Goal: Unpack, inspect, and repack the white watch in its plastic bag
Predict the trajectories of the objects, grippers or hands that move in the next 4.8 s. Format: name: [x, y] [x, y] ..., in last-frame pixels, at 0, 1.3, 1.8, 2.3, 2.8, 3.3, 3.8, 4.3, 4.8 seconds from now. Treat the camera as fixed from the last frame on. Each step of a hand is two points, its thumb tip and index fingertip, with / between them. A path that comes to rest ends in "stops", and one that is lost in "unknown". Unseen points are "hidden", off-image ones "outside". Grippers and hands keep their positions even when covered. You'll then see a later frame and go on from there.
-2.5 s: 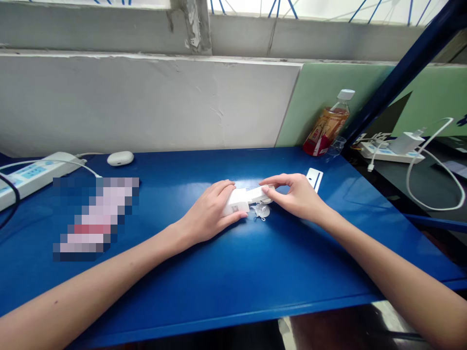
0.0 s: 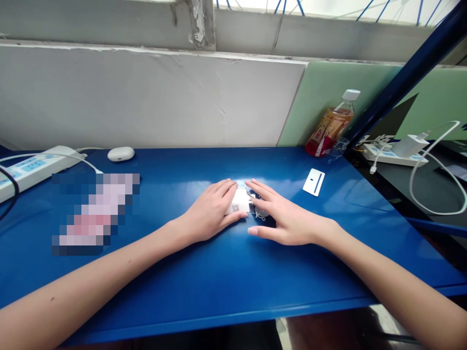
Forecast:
white wristwatch: hidden hidden hidden hidden hidden hidden hidden [262, 197] [254, 205]
clear plastic bag with white label: [240, 200] [242, 200] [241, 201] [241, 201] [240, 202] [245, 203] [248, 209] [256, 201] [255, 215]
left hand: [248, 215]/[241, 188] [248, 215]/[241, 187] [247, 216]/[241, 187] [248, 215]/[241, 187] [248, 217]/[241, 188] [249, 220]/[251, 189] [249, 221]/[252, 194] [232, 197]/[237, 173] [249, 238]/[253, 190]
right hand: [250, 237]/[245, 210] [259, 214]/[246, 200] [261, 223]/[242, 195] [251, 244]/[243, 196] [247, 228]/[240, 198] [265, 196]/[251, 194] [261, 202]/[251, 202] [275, 178]/[266, 178] [261, 186]/[256, 190]

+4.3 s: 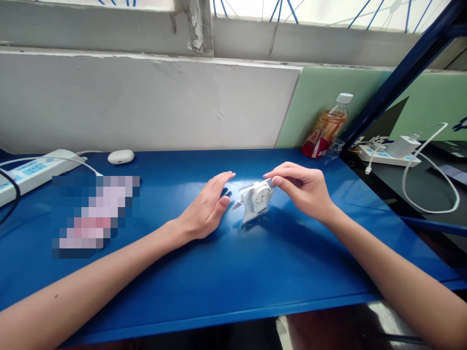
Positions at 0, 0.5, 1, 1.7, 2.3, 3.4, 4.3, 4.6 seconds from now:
white wristwatch: [260, 197] [252, 206] [247, 200] [249, 201] [250, 199] [251, 200] [249, 197] [248, 195]
clear plastic bag with white label: [254, 201] [254, 216] [248, 206] [250, 207] [251, 205] [251, 205] [247, 199] [247, 197]
left hand: [230, 198]/[236, 175] [247, 238]/[251, 191] [244, 222]/[243, 186] [247, 228]/[244, 187] [247, 232]/[239, 183] [247, 228]/[239, 184] [233, 197]/[233, 182] [244, 218]/[237, 186]
right hand: [272, 180]/[264, 180] [259, 187]/[255, 191] [255, 226]/[249, 184] [254, 233]/[251, 183] [262, 231]/[255, 180] [265, 229]/[256, 179] [264, 205]/[260, 187] [262, 213]/[254, 183]

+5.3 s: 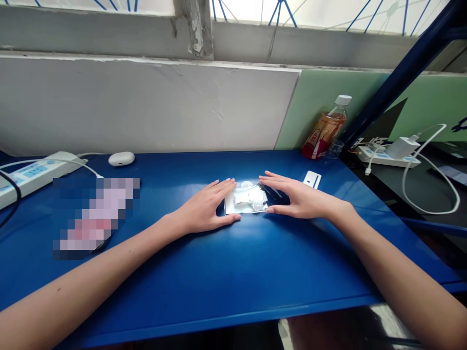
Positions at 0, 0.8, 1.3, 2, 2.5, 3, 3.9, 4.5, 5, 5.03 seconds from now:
left hand: [241, 219]/[237, 185] [239, 216]/[234, 185] [237, 205]/[240, 187] [238, 215]/[243, 188] [237, 214]/[242, 193] [241, 225]/[242, 192] [238, 215]/[242, 189] [239, 217]/[242, 189] [240, 219]/[235, 185] [240, 219]/[235, 185]

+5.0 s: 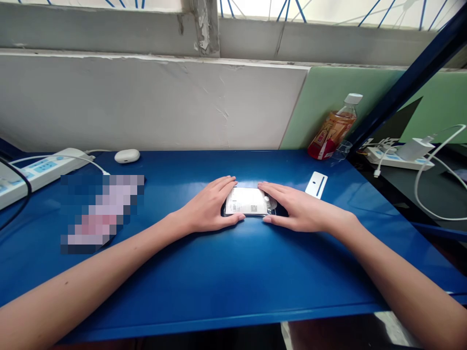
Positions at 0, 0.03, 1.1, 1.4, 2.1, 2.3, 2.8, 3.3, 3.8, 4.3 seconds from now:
left hand: [244, 219]/[239, 184] [244, 219]/[238, 184] [244, 214]/[243, 185] [244, 216]/[246, 186] [244, 216]/[246, 188] [243, 216]/[246, 188] [243, 216]/[246, 189] [236, 213]/[242, 187] [234, 213]/[238, 188] [243, 215]/[243, 188]
right hand: [266, 221]/[258, 186] [266, 221]/[258, 186] [264, 215]/[262, 187] [267, 204]/[261, 190] [270, 200]/[262, 199] [271, 198]/[262, 197] [269, 198]/[261, 190] [276, 194]/[263, 186] [268, 201]/[262, 198] [263, 211]/[257, 197]

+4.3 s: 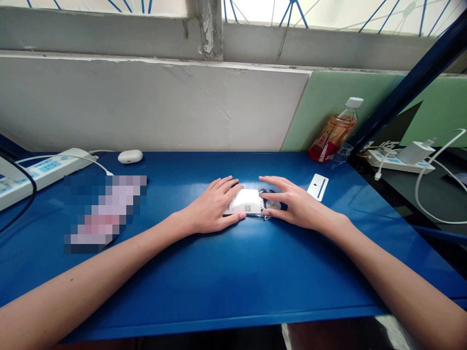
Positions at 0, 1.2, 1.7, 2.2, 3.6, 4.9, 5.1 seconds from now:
white wristwatch: hidden [267, 199] [273, 201] [272, 199] [266, 184] [253, 184] [252, 187]
clear plastic bag with white label: [247, 202] [247, 201] [247, 200] [248, 202] [258, 207] [234, 196] [234, 196]
left hand: [245, 216]/[244, 190] [243, 215]/[245, 189] [243, 215]/[244, 189] [246, 217]/[243, 189] [254, 222]/[265, 207] [260, 197]/[278, 213] [259, 200]/[277, 215]
right hand: [265, 212]/[258, 198] [266, 210]/[259, 194] [276, 209]/[275, 201] [268, 206]/[265, 200] [273, 187]/[269, 183] [260, 154]/[232, 162] [262, 154]/[231, 169]

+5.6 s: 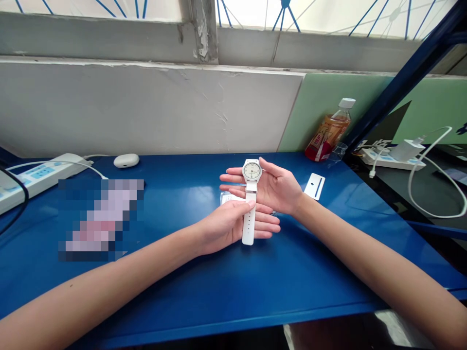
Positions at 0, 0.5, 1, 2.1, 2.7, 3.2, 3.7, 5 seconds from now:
right hand: [258, 156]/[230, 171] [259, 155]/[231, 167] [262, 154]/[232, 169] [266, 149]/[231, 168] [268, 148]/[234, 168] [270, 147]/[234, 165] [269, 146]/[236, 164] [261, 151]/[251, 158]

